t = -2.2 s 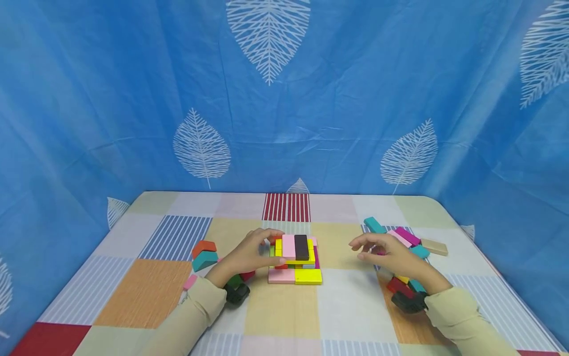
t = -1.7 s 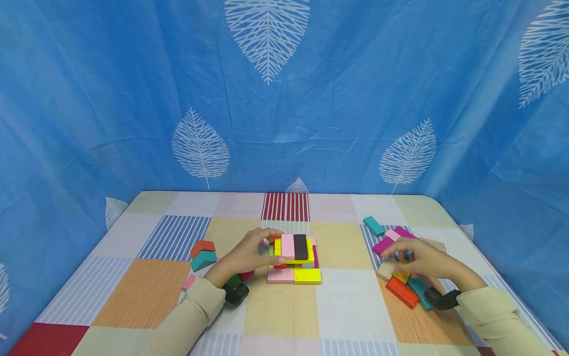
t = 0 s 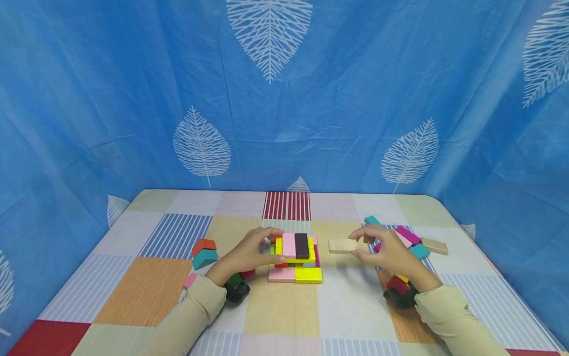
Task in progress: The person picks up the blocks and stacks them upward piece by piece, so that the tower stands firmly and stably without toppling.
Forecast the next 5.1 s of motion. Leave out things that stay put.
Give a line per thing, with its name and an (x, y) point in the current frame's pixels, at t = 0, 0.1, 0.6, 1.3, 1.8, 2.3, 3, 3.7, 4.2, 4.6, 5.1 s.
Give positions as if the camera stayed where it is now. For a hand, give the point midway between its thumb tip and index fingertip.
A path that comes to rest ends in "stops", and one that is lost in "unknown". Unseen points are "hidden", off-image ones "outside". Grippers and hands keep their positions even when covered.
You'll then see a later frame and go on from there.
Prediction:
plain wooden block: (342, 245) (337, 242) (313, 238) (297, 236) stops
red-orange block: (397, 286) (397, 286) (397, 286) (397, 286) (397, 286) (397, 286) (397, 286) (397, 286) (397, 286) (398, 290) (377, 280)
right hand: (355, 248) (349, 245) (324, 239) (307, 236) (304, 236) (311, 234) (351, 250) (398, 275) (406, 293) (399, 294) (378, 288)

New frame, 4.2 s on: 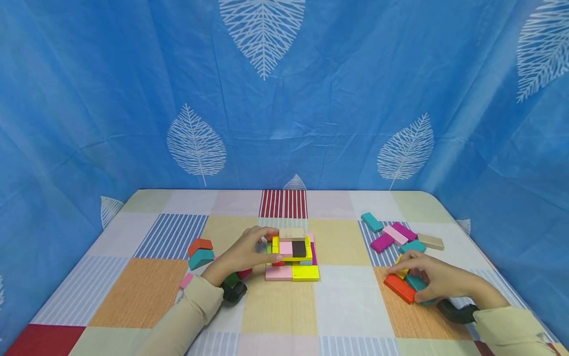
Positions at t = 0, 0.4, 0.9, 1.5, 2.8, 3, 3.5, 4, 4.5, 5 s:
red-orange block: (399, 289) (393, 287) (373, 279) (367, 278) (312, 247) (305, 247) (295, 246) stops
right hand: (403, 289) (395, 290) (374, 285) (375, 280) (322, 250) (315, 250) (306, 250) (303, 246) (303, 241) (304, 240)

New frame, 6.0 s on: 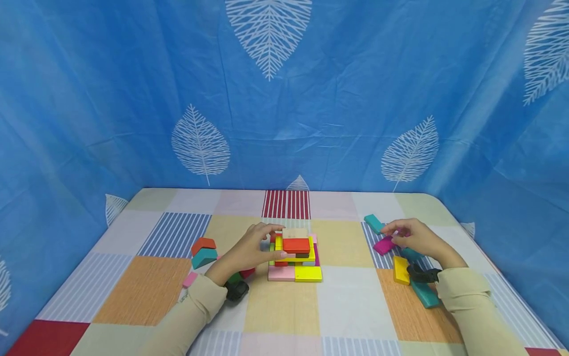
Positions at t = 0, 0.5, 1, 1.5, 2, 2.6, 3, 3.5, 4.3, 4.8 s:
magenta block: (384, 245) (386, 245) (370, 241) (348, 232) (326, 228) (302, 230) (296, 230) stops
right hand: (389, 238) (391, 246) (377, 246) (356, 236) (333, 231) (308, 232) (303, 232) (301, 233) (336, 240) (380, 249)

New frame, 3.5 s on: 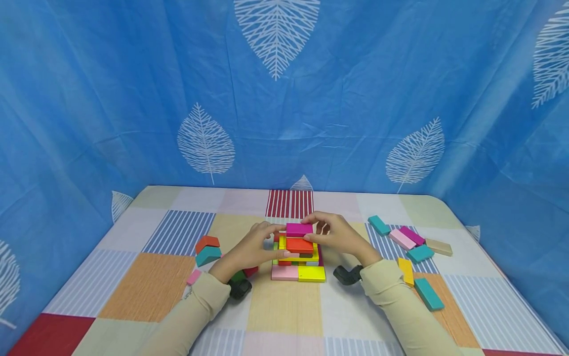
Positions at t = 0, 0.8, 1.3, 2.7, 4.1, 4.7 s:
golden yellow block: (406, 269) (406, 269) (406, 269) (393, 267) (323, 242) (305, 244)
right hand: (305, 233) (340, 241) (385, 250) (404, 269) (336, 244) (318, 247)

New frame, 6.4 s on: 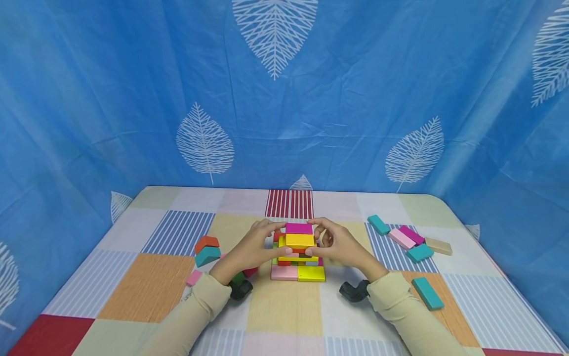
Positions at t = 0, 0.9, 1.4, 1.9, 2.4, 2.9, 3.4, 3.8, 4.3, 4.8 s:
teal block: (428, 293) (428, 293) (428, 293) (428, 293) (403, 283) (376, 255) (345, 238) (329, 230) (308, 226) (299, 225)
right hand: (310, 237) (371, 252) (416, 267) (424, 287) (415, 284) (388, 258) (358, 240) (340, 233) (319, 228) (310, 227)

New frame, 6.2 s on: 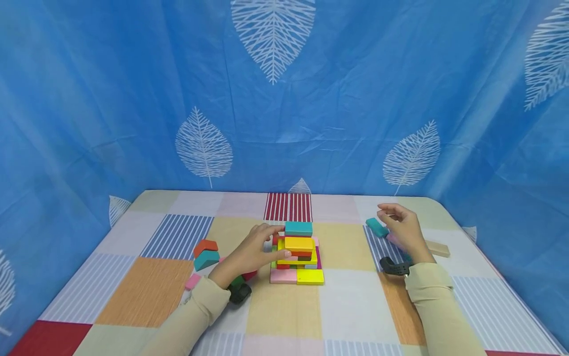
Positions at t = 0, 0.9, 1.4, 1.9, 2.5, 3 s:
teal block: (377, 227) (370, 233) (363, 230) (346, 225) (322, 239) (307, 241)
right hand: (382, 210) (380, 237) (371, 236) (357, 229) (332, 241) (320, 244)

